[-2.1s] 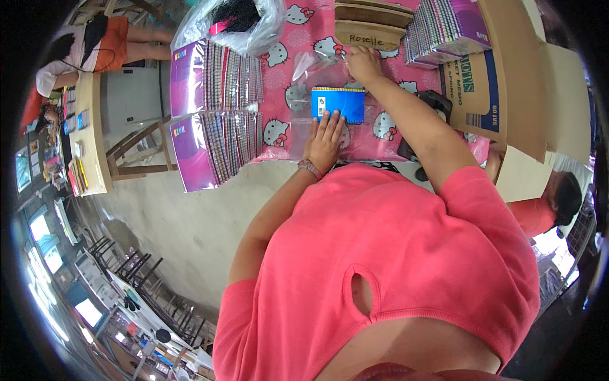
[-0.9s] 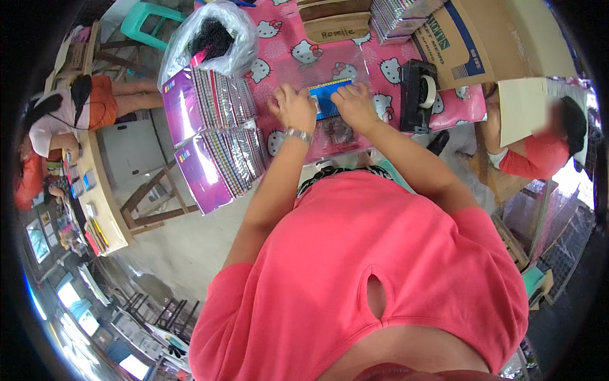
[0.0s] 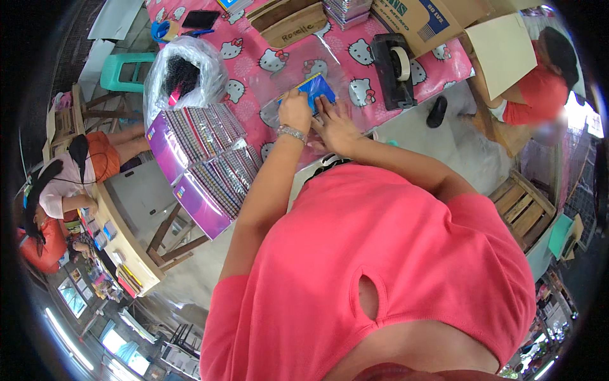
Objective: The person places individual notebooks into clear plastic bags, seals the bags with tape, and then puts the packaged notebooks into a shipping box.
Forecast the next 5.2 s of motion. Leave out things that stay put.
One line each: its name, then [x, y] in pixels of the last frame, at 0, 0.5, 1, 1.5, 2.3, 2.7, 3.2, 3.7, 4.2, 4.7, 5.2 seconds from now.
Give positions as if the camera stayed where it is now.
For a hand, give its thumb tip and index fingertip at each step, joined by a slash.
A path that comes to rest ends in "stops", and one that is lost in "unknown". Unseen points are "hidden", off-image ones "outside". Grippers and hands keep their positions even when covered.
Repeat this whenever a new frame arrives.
stack of small blue spiral notebooks: [313, 95] [307, 95] [307, 94] [303, 97] [307, 101] [298, 108] [282, 110] [292, 117] stops
clear plastic wrapper: [310, 99] [305, 98] [305, 96] [301, 100] [303, 103] [299, 107] [279, 107] [293, 120] stops
left hand: [304, 101]/[304, 97] [308, 104]/[306, 103] [318, 114]/[310, 103] [313, 120]/[309, 102] [310, 129]/[296, 111] [304, 127]/[285, 111] [295, 125]/[266, 119] [295, 143]/[279, 122] [297, 138]/[293, 116] [306, 139]/[312, 114] [306, 141]/[309, 114]
right hand: [314, 142]/[310, 112] [343, 116]/[344, 96] [413, 107]/[412, 105] [316, 103]/[321, 104] [329, 90]/[328, 75] [297, 79]/[296, 73] [312, 117]/[302, 96] [319, 136]/[302, 118] [331, 126]/[320, 102] [412, 102]/[410, 103] [319, 110]/[322, 113]

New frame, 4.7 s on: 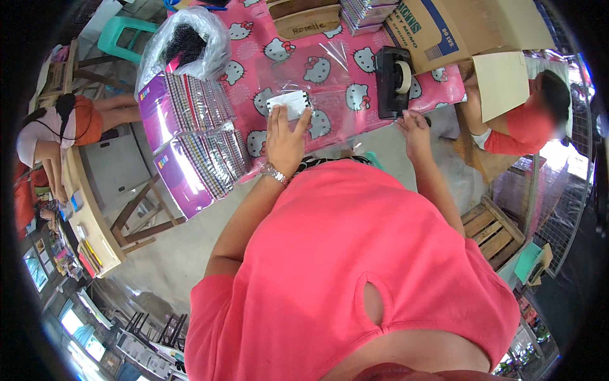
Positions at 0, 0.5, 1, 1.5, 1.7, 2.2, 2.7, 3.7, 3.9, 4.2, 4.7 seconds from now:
left hand: [298, 132]/[309, 108] [297, 134]/[306, 107] [295, 128]/[301, 109] [292, 126]/[283, 106] [290, 120]/[283, 114] [284, 113]/[278, 112] [282, 111]/[272, 101] [281, 112]/[273, 101] [283, 114]/[279, 99] [278, 125]/[267, 116] [289, 132]/[283, 115]
right hand: [405, 115]/[403, 116] [316, 106]/[319, 109] [301, 96]/[309, 82] [301, 123]/[285, 106] [294, 118]/[281, 99] [345, 89]/[345, 70] [406, 110]/[404, 112] [286, 104]/[290, 88] [284, 99]/[299, 100] [276, 115]/[264, 91] [322, 120]/[302, 84]

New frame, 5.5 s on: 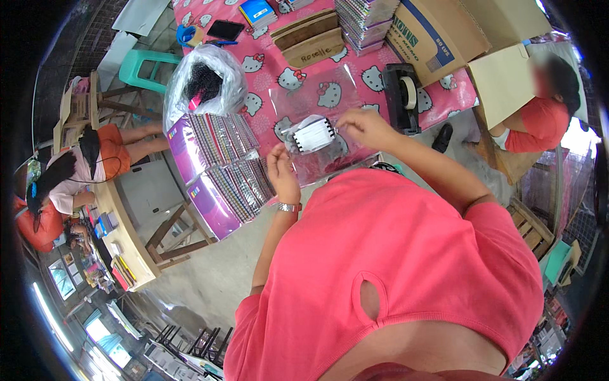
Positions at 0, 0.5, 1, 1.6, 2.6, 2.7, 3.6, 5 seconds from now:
left hand: [283, 153]/[281, 144] [310, 160]/[306, 140] [314, 158]/[310, 136] [314, 157]/[309, 137] [316, 156]/[309, 137] [316, 153]/[309, 137] [318, 150]/[310, 143] [311, 141]/[301, 131]
right hand: [349, 125]/[340, 119] [334, 153]/[314, 148] [414, 119]/[420, 113] [410, 145]/[407, 146] [329, 153]/[327, 139] [319, 151]/[310, 140] [322, 150]/[306, 126] [363, 140]/[365, 144]

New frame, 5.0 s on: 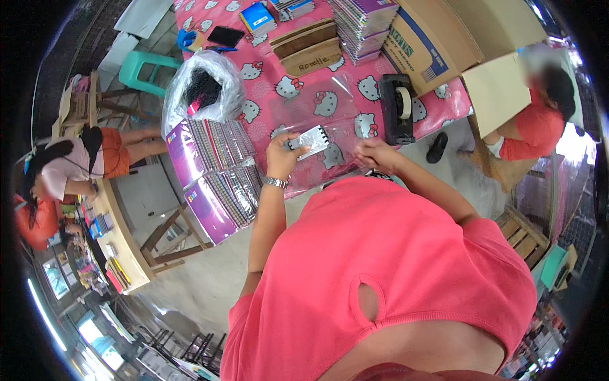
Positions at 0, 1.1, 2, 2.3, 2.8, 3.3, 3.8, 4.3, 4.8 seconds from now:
stack of small blue spiral notebooks: [309, 143] [305, 136] [423, 16] hidden hidden hidden hidden hidden hidden
clear plastic wrapper: [309, 143] [305, 136] [423, 16] hidden hidden hidden hidden hidden hidden
stack of small blue spiral notebooks: [257, 20] [257, 20] [257, 20] [257, 20] [257, 20] [257, 20] [260, 25] [253, 31] [282, 122]
left hand: [306, 150]/[296, 140] [313, 148]/[291, 125] [301, 145]/[299, 137] [304, 163]/[299, 156] [302, 165]/[296, 159] [298, 166]/[295, 159] [295, 165]/[294, 157] [291, 151]/[291, 146] [274, 139]/[259, 126]
right hand: [357, 149]/[359, 152] [316, 149]/[300, 126] [412, 13]/[419, 7] [405, 53]/[394, 43] outside [257, 23]/[266, 19] [255, 26]/[264, 27] [243, 33]/[251, 32] [303, 133]/[285, 101]

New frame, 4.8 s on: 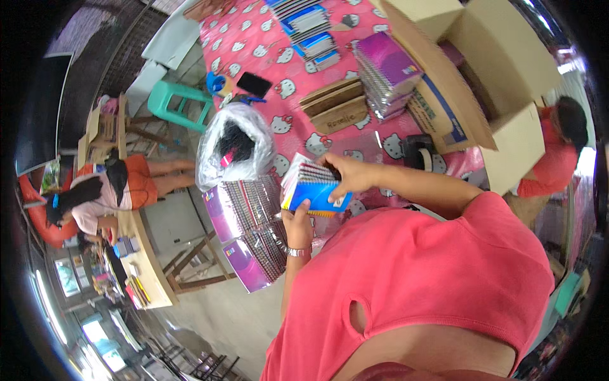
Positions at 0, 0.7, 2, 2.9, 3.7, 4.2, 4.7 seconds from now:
stack of small blue spiral notebooks: [313, 188] [333, 210] [350, 184] [341, 185] stops
clear plastic wrapper: [348, 155] [348, 155] [348, 155] [348, 155] [337, 175] [336, 163] [331, 166]
left hand: [306, 203]/[291, 187] [340, 222]/[320, 204] [347, 240]/[336, 222] [346, 230]/[339, 229] [354, 216]/[349, 198] stops
right hand: [333, 201]/[316, 167] [346, 219]/[340, 191] [364, 184]/[366, 182] [366, 206]/[373, 196] [368, 172]/[366, 165] [331, 145]/[329, 142] [331, 150]/[326, 146]

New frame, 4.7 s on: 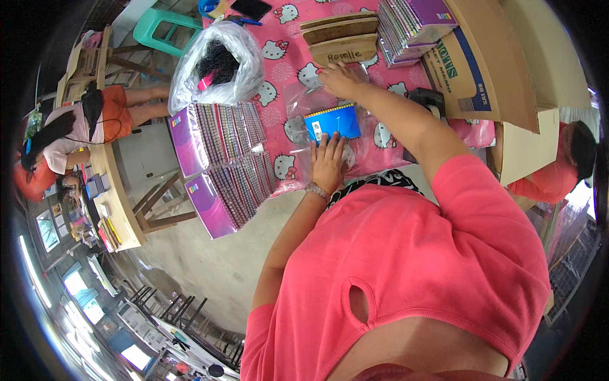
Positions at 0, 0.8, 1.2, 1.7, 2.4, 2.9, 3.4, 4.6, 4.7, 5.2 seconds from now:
stack of small blue spiral notebooks: [332, 124] [335, 122] [334, 121] [336, 120] [330, 120] [333, 118] [332, 119] [333, 121] [333, 122] [345, 130]
clear plastic wrapper: [325, 101] [335, 119] [333, 121] [334, 123] [328, 121] [331, 119] [330, 120] [331, 122] [333, 122] [346, 128]
left hand: [345, 162]/[343, 137] [328, 113]/[324, 98] [312, 129]/[306, 112] [326, 122]/[326, 110] [329, 129]/[325, 121] [342, 139]/[328, 115] [334, 138]/[332, 121] [326, 146]/[323, 128] [322, 137]/[316, 122] [315, 94]/[322, 118]
right hand: [328, 83]/[324, 79] [339, 127]/[334, 119] [337, 128]/[333, 117] [351, 152]/[351, 138] [413, 152]/[421, 142] [428, 147]/[427, 147] [392, 158]/[393, 166] [350, 121]/[361, 113] [353, 135]/[364, 128] [383, 128]/[363, 133]

